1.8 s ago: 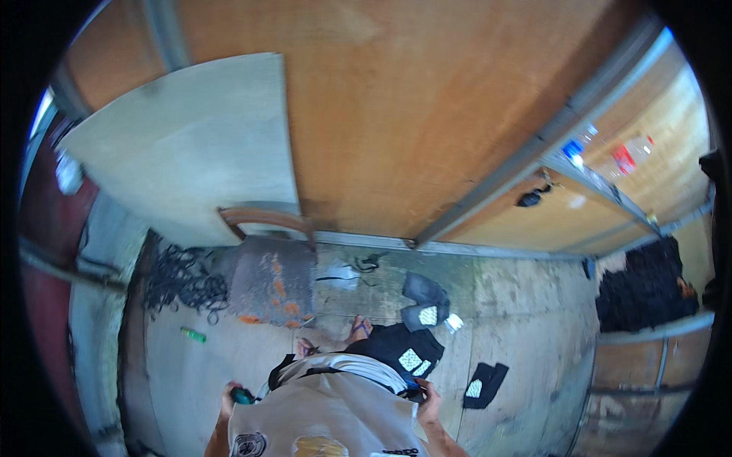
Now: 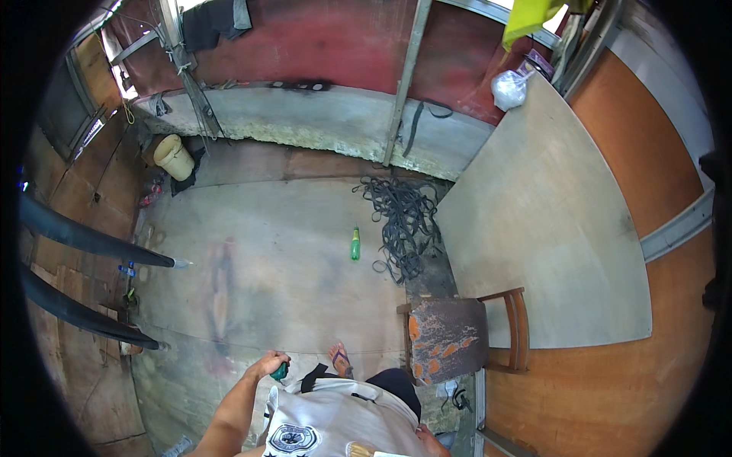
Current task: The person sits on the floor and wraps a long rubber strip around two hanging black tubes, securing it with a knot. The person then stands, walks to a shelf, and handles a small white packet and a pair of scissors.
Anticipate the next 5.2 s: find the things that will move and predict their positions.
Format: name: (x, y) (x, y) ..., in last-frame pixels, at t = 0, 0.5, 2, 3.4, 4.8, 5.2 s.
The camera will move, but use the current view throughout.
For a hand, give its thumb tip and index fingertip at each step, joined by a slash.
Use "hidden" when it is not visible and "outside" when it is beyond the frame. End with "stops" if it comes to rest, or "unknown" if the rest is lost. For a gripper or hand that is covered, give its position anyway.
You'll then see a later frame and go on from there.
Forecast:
black smartphone: hidden (442, 349) (376, 92) (379, 90) stops
small dark green case: (279, 370) (285, 320) (335, 96) (357, 96) (386, 101) (386, 98)
left hand: (290, 360)/(292, 364) (293, 307)/(298, 313) (345, 96)/(339, 97) (356, 103)/(363, 93) (378, 109)/(393, 94) (378, 107)/(392, 89)
right hand: (412, 428)/(414, 420) (455, 354)/(443, 362) (384, 113)/(380, 110) (383, 112)/(384, 115) (364, 181)/(366, 184) (357, 187)/(360, 189)

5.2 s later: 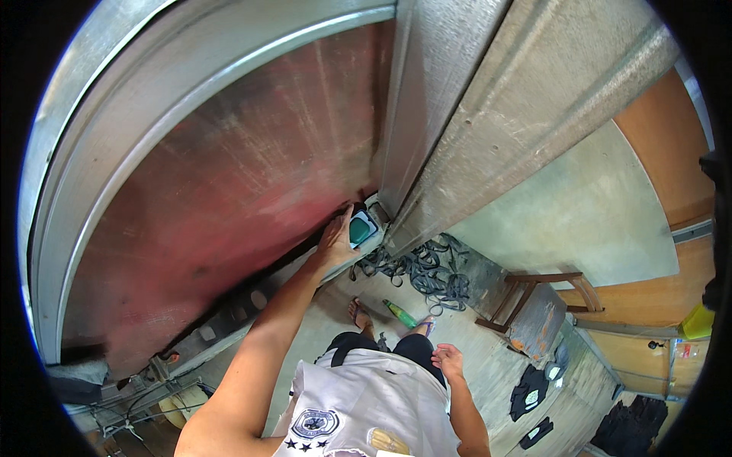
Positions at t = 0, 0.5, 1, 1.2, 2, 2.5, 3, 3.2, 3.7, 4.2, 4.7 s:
left hand: (359, 249)/(348, 202) (372, 339)/(367, 322) (421, 394)/(409, 376) (431, 379)/(427, 370) (541, 367)/(537, 366) (519, 391)/(515, 389) (531, 396)/(526, 395) (546, 376)/(541, 373) (550, 339)/(547, 319) (542, 343)/(539, 319) (543, 345)/(543, 321)
right hand: (437, 351)/(437, 346) (447, 392)/(446, 390) (440, 438)/(441, 437) outside outside outside (538, 456)/(536, 456) (546, 442)/(544, 442) (549, 383)/(546, 385) (538, 328)/(540, 322) (536, 325)/(536, 321)

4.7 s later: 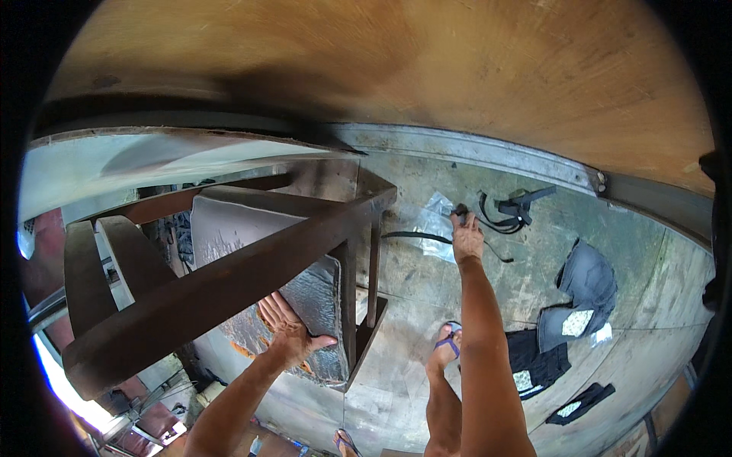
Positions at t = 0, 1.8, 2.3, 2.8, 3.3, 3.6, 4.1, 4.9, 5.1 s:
left hand: (335, 343)/(270, 289) outside unknown

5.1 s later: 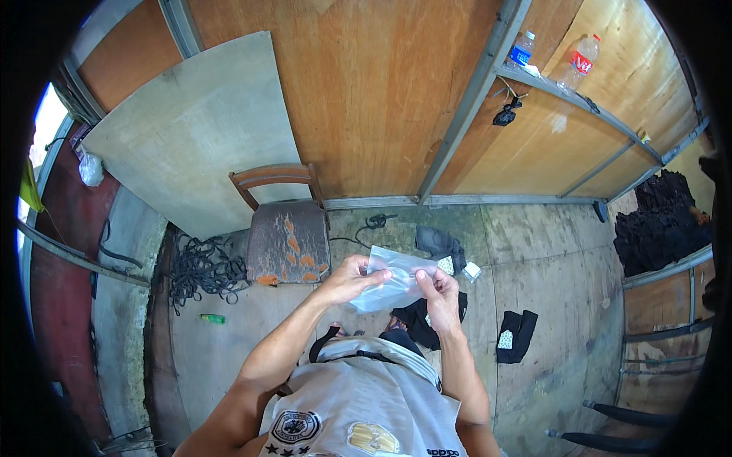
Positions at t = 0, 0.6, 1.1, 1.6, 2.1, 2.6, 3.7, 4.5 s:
translucent plastic sheet: (391, 281) (371, 286) (378, 287) (381, 271) (397, 267) (377, 271) (440, 236) hidden
translucent plastic sheet: (391, 278) (371, 286) (378, 287) (381, 271) (338, 250) (377, 267) hidden hidden
left hand: (389, 275)/(390, 277) (372, 271)/(375, 239) (383, 263)/(380, 238) (371, 251)/(371, 248) (336, 227)/(333, 231) (372, 232)/(372, 236) (427, 233)/(429, 225) (416, 122)/(418, 122)
right hand: (421, 273)/(412, 271) (400, 287)/(392, 271) (388, 271)/(388, 270) (394, 259)/(394, 258) (411, 250)/(409, 242) (390, 259)/(414, 216) (454, 233)/(455, 233) (435, 121)/(433, 125)

